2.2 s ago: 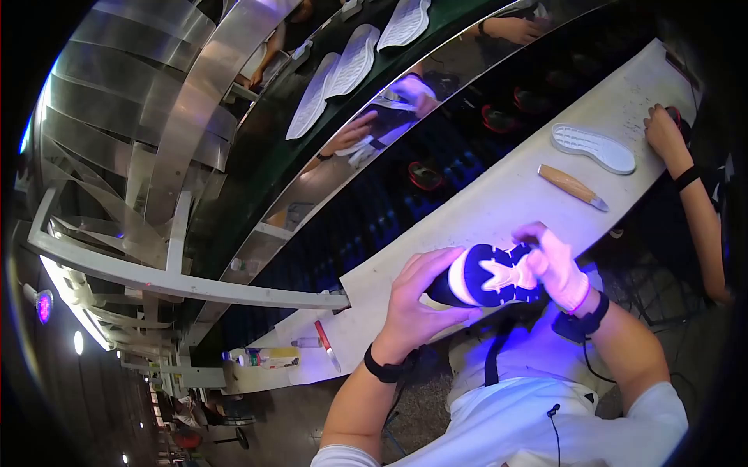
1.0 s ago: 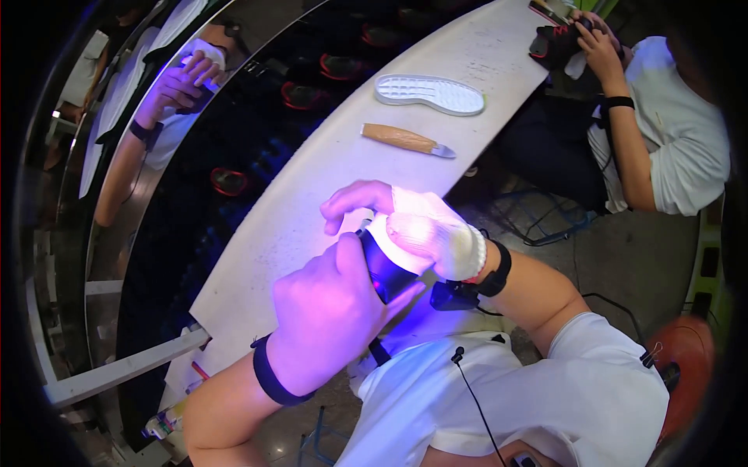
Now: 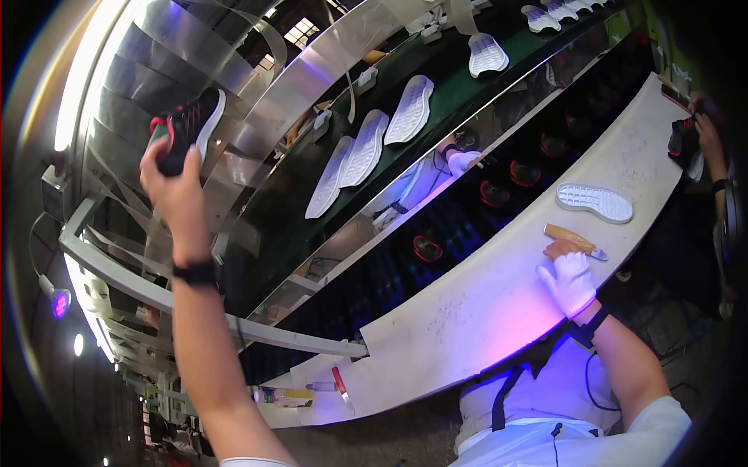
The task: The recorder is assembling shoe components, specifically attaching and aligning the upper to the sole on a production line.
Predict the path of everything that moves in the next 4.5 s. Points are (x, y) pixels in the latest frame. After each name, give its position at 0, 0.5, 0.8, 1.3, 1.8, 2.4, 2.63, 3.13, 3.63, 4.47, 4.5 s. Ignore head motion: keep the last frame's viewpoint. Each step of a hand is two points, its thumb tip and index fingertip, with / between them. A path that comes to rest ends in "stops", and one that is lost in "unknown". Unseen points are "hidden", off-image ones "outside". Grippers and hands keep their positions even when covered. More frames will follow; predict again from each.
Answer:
white shoe sole: (330, 179) (318, 181) (374, 144) (517, 267) (514, 289) (524, 285) (533, 281) (561, 292) (555, 339) (505, 378) (505, 378)
black shoe upper with red laces: (428, 248) (428, 248) (428, 248) (428, 248) (383, 264) (443, 331) (450, 327) (469, 339) (489, 364) stops
left hand: (189, 148)/(164, 139) (312, 221)/(304, 205) (371, 175)/(370, 168) (531, 324)/(528, 318) (392, 258)/(379, 268) (427, 336)/(430, 329) (444, 316)/(439, 303) (484, 328)/(468, 306) (504, 356)/(483, 353) (497, 389)/(475, 384) (497, 389)/(475, 384)
right hand: (545, 271)/(551, 255) (540, 271)/(547, 264) (541, 275)/(549, 268) (544, 271)/(546, 261) (526, 281)/(525, 270) (538, 335)/(537, 301) (559, 326)/(558, 309) (568, 299)/(573, 289) (554, 350)/(568, 325) (506, 391)/(524, 370) (506, 391)/(524, 371)

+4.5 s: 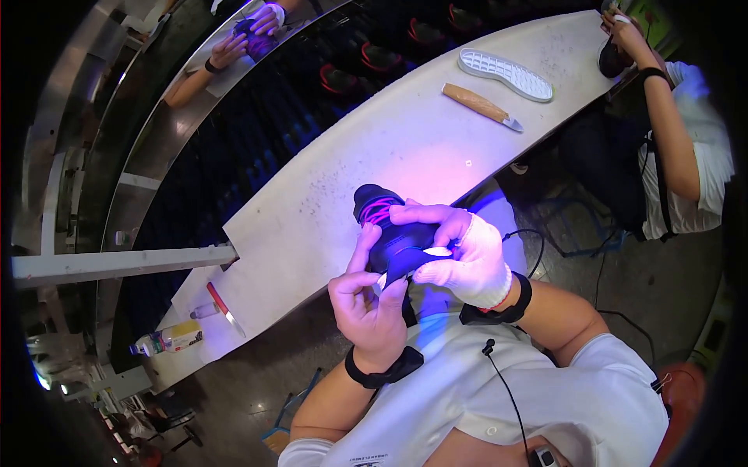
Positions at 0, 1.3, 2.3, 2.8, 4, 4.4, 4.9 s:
white shoe sole: (409, 264) (344, 282) (353, 290) (418, 254) (424, 267) (436, 238) (477, 211)
black shoe upper with red laces: (389, 226) (348, 232) (329, 256) (408, 200) (430, 221) (409, 188) (470, 163)
left hand: (401, 280)/(369, 276) (368, 306)/(332, 254) (344, 317)/(321, 252) (421, 272)/(388, 224) (431, 271)/(403, 265) (444, 245)/(412, 238) (464, 234)/(442, 211)
right hand: (415, 283)/(435, 253) (372, 284)/(378, 251) (374, 282)/(382, 253) (417, 285)/(421, 217) (423, 293)/(427, 236) (441, 268)/(432, 204) (499, 206)/(493, 177)

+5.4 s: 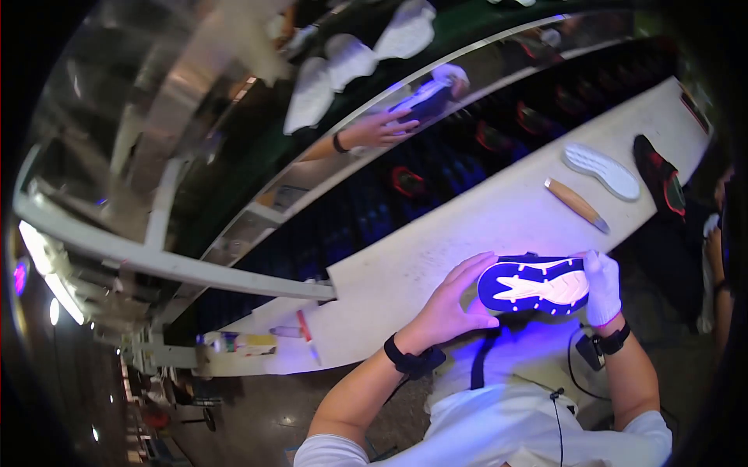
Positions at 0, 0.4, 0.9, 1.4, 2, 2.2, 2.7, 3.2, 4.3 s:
white shoe sole: (534, 285) (520, 268) (491, 263) (552, 262) (481, 336) (460, 306) (143, 50) hidden hidden
black shoe upper with red laces: (528, 258) (486, 278) (463, 265) (537, 276) (469, 314) (434, 293) (129, 39) hidden hidden
white shoe sole: (309, 97) (309, 97) (309, 97) (309, 97) (309, 97) (309, 97) (309, 97) (275, 97) (520, 255)
left hand: (498, 324)/(497, 262) (514, 309)/(490, 249) (488, 281)/(461, 260) (538, 315)/(515, 255) (489, 354)/(473, 307) (425, 334)/(401, 300) (149, 55)/(139, 42) (274, 127)/(274, 121) (443, 205)/(435, 187)
right hand: (584, 253)/(570, 262) (495, 292)/(498, 243) (459, 226)/(453, 227) (552, 246)/(521, 230) (492, 343)/(501, 289) (511, 287)/(517, 240) (543, 218)/(551, 207) (542, 224)/(552, 218) (536, 253)/(538, 235)

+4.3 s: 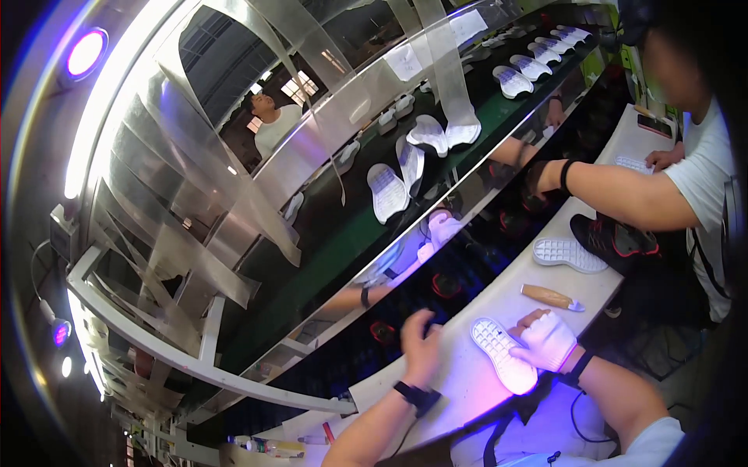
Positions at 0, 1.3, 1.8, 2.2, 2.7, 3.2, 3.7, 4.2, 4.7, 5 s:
white shoe sole: (504, 355) (527, 350) (532, 352) (538, 346) (505, 403) (501, 424) (484, 437) (442, 446) (451, 446) (465, 439)
black shoe upper with red laces: (383, 333) (439, 385) (469, 392) (470, 400) (469, 402) (453, 418) (464, 404) (452, 402) (440, 411) (443, 416)
left hand: (436, 328)/(428, 315) (453, 369)/(444, 360) (476, 393)/(460, 370) (484, 399)/(467, 376) (476, 409)/(460, 407) (479, 439)/(458, 435) (465, 437)/(471, 420) (460, 451)/(443, 423) (446, 447)/(426, 411) (457, 446)/(438, 408)
right hand: (515, 351)/(517, 335) (529, 362)/(525, 348) (536, 357)/(546, 345) (544, 348)/(556, 338) (503, 416)/(516, 400) (484, 438)/(501, 419) (473, 446)/(502, 425) (473, 436)/(478, 416) (462, 439)/(471, 419) (460, 444)/(465, 419)

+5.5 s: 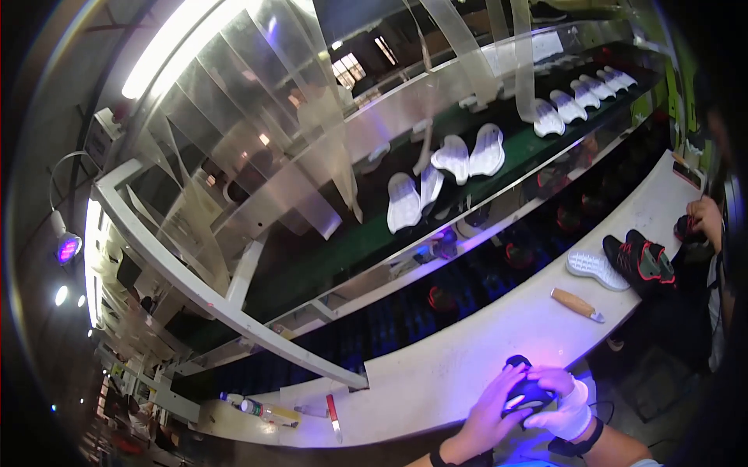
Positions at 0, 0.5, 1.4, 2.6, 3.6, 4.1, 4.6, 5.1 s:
white shoe sole: (520, 403) (530, 401) (533, 399) (531, 406) (530, 403) (558, 384) (520, 368) (520, 337)
black shoe upper with red laces: (526, 383) (531, 379) (535, 380) (535, 384) (532, 378) (550, 369) (491, 372) (485, 357)
left hand: (528, 408)/(521, 370) (531, 413)/(521, 371) (539, 413)/(527, 368) (533, 413)/(518, 376) (534, 407)/(519, 399) (552, 397)/(541, 386) (501, 393)/(496, 350) (494, 377)/(482, 350)
right hand: (520, 432)/(540, 384) (525, 417)/(536, 379) (522, 422)/(540, 378) (524, 423)/(540, 383) (526, 414)/(535, 382) (564, 391)/(570, 365) (528, 363)/(526, 334) (524, 297)/(513, 308)

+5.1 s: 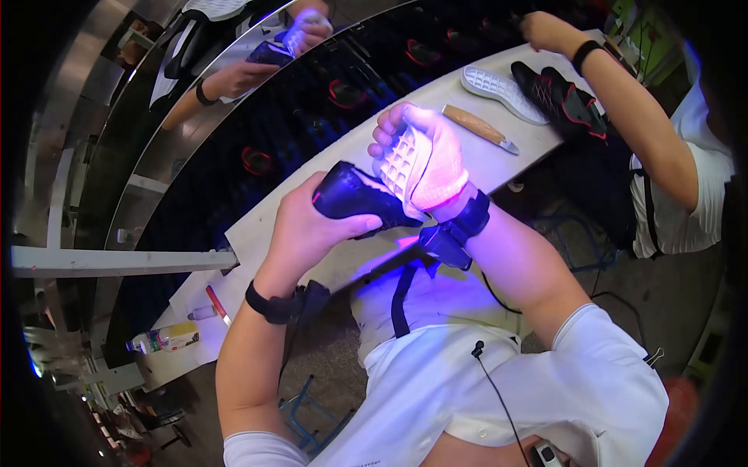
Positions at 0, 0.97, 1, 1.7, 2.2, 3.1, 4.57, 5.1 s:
white shoe sole: (403, 167) (459, 229) (465, 244) hidden hidden hidden hidden hidden
black shoe upper with red laces: (356, 198) (442, 240) (444, 246) hidden hidden hidden hidden hidden
white shoe sole: (134, 69) (134, 69) (134, 69) (134, 69) (134, 69) (218, 155) (418, 183) (467, 180)
black shoe upper with red laces: (256, 160) (256, 160) (256, 160) (256, 160) (256, 160) hidden (303, 231) (320, 222)
left hand: (376, 226)/(353, 189) (445, 268)/(426, 214) (441, 272)/(426, 218) unknown
right hand: (402, 109)/(388, 126) (461, 226)/(415, 196) (462, 246)/(418, 201) (444, 164)/(453, 145) (438, 168)/(446, 160) (433, 170)/(439, 159) (436, 236)/(433, 217) (454, 196)/(456, 180)

